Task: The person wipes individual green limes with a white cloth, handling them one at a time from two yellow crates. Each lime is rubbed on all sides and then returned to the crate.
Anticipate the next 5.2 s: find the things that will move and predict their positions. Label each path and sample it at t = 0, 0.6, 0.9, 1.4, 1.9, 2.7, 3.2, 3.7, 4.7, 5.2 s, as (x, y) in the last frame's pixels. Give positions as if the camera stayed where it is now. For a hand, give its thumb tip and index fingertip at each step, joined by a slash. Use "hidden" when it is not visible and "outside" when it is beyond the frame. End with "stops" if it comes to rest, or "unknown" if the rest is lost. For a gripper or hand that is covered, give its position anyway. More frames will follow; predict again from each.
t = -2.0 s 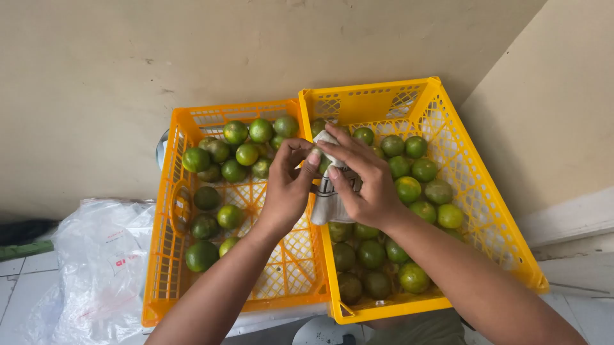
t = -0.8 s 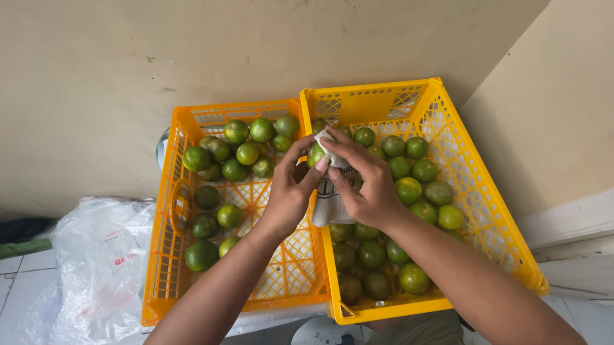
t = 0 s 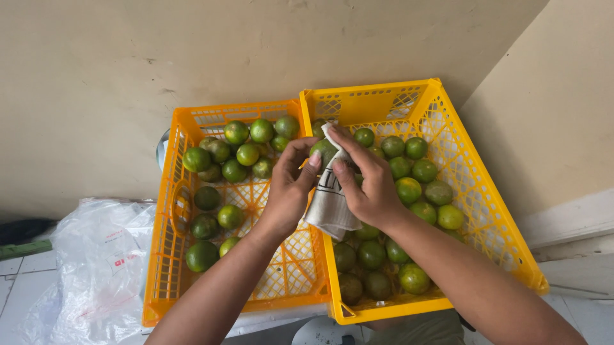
left hand: (315, 154)/(317, 139) (315, 152)/(319, 134) (324, 157)/(322, 130) (323, 159)/(327, 135) (328, 165)/(329, 135) (300, 148)/(312, 144) (311, 152)/(310, 144) (313, 151)/(316, 143) (324, 157)/(327, 138) (319, 153)/(323, 141)
right hand: (336, 161)/(328, 129) (335, 163)/(331, 130) (341, 162)/(331, 128) (345, 158)/(331, 128) (346, 157)/(334, 127) (326, 173)/(315, 145) (330, 166)/(323, 134) (328, 164)/(324, 135) (339, 159)/(331, 133) (333, 163)/(325, 134)

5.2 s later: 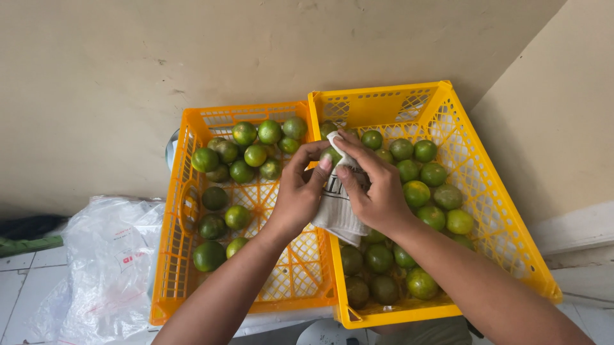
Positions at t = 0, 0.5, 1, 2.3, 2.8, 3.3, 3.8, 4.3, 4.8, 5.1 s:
left hand: (325, 156)/(330, 144) (329, 160)/(330, 142) (335, 168)/(337, 143) (326, 157)/(330, 143) (326, 157)/(329, 141) (325, 163)/(330, 148) (326, 157)/(330, 143) (313, 154)/(327, 147) (321, 156)/(331, 141) (324, 156)/(334, 137)
right hand: (340, 166)/(332, 137) (346, 162)/(338, 135) (349, 163)/(345, 135) (339, 170)/(332, 141) (340, 166)/(337, 134) (342, 165)/(333, 141) (337, 169)/(330, 141) (334, 176)/(322, 152) (335, 174)/(327, 149) (347, 163)/(340, 135)

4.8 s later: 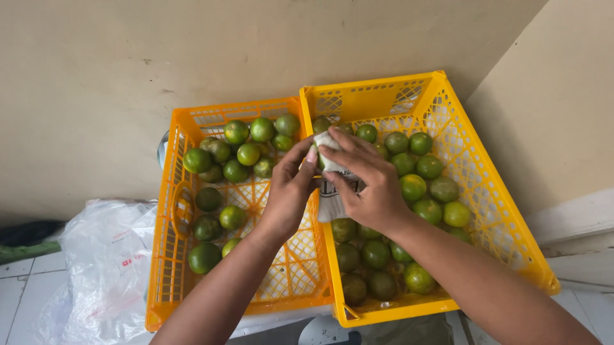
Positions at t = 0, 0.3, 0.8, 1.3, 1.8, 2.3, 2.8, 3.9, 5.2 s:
left hand: (315, 152)/(324, 135) (317, 152)/(327, 132) (324, 159)/(313, 130) (325, 157)/(324, 127) (320, 160)/(326, 139) (321, 155)/(324, 133) (317, 151)/(321, 135) (300, 147)/(315, 142) (318, 151)/(319, 141)
right hand: (329, 170)/(319, 145) (340, 159)/(333, 130) (339, 161)/(335, 131) (337, 157)/(336, 126) (347, 154)/(340, 127) (341, 158)/(336, 132) (345, 154)/(336, 135) (323, 175)/(316, 149) (326, 172)/(320, 150)

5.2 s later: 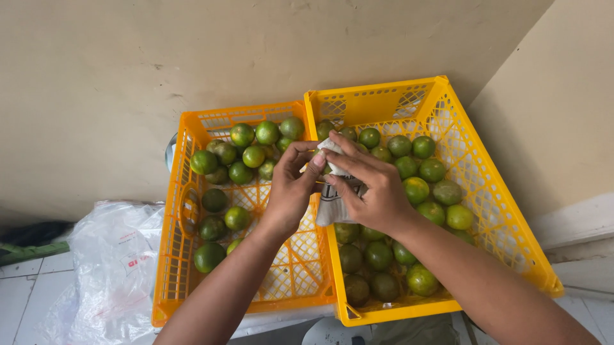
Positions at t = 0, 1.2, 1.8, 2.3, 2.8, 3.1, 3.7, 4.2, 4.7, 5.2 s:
left hand: (320, 154)/(321, 145) (297, 142)/(305, 136) (247, 130)/(253, 121) (270, 135)/(270, 128) (303, 150)/(304, 144) (314, 155)/(320, 147) (321, 162)/(326, 157) (324, 166)/(329, 157) (377, 151)/(373, 140) (366, 166)/(375, 142)
right hand: (328, 175)/(322, 153) (366, 187)/(343, 145) (386, 142)/(389, 137) (338, 178)/(347, 159) (345, 167)/(347, 143) (328, 169)/(327, 142) (330, 167)/(328, 151) (337, 176)/(338, 153) (389, 125)/(395, 110) (387, 129)/(395, 118)

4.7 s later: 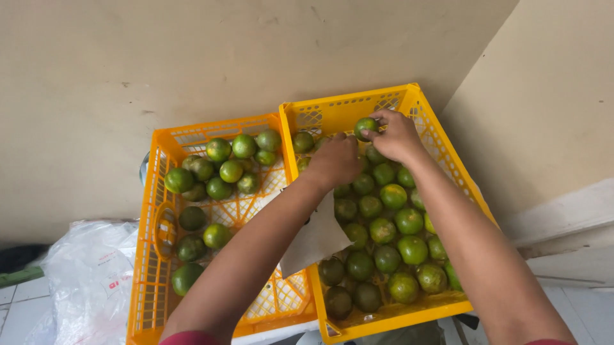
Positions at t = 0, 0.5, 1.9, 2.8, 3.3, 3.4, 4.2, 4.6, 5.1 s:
yellow-green lime: (217, 237) (217, 237) (217, 237) (217, 237) (217, 237) (217, 237) hidden hidden (276, 159)
left hand: (356, 159)/(353, 147) (347, 174)/(355, 149) (350, 173)/(354, 146) (353, 164)/(357, 151) (353, 155)/(341, 137) (344, 142)/(340, 130) (250, 240)/(231, 223) (236, 220)/(225, 211) (253, 149)/(294, 156)
right hand: (367, 132)/(372, 117) (366, 135)/(374, 123) (366, 141)/(366, 127) (362, 140)/(368, 124) (361, 134)/(366, 123) (357, 131)/(361, 118) (280, 276)/(275, 222) (301, 241)/(285, 203) (343, 147)/(341, 148)

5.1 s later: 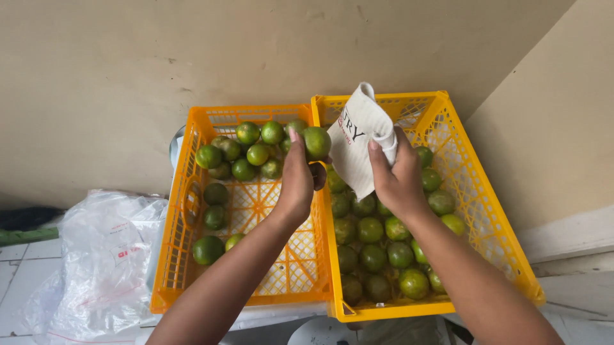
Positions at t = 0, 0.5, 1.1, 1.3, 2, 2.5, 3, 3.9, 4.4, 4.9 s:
yellow-green lime: (316, 143) (346, 165) (340, 155) stops
left hand: (291, 133)/(326, 146) (342, 168)/(349, 148) (337, 161)/(341, 138) (338, 158)/(338, 134) (323, 152)/(334, 136) (341, 163)/(340, 138) (330, 159)/(336, 141) (338, 165)/(336, 140) stops
right hand: (377, 141)/(373, 143) (375, 156)/(372, 151) (359, 161)/(352, 129) (349, 167)/(347, 130) (352, 165)/(347, 134) (357, 164)/(349, 134) (348, 167)/(345, 137) (356, 163)/(348, 135) stops

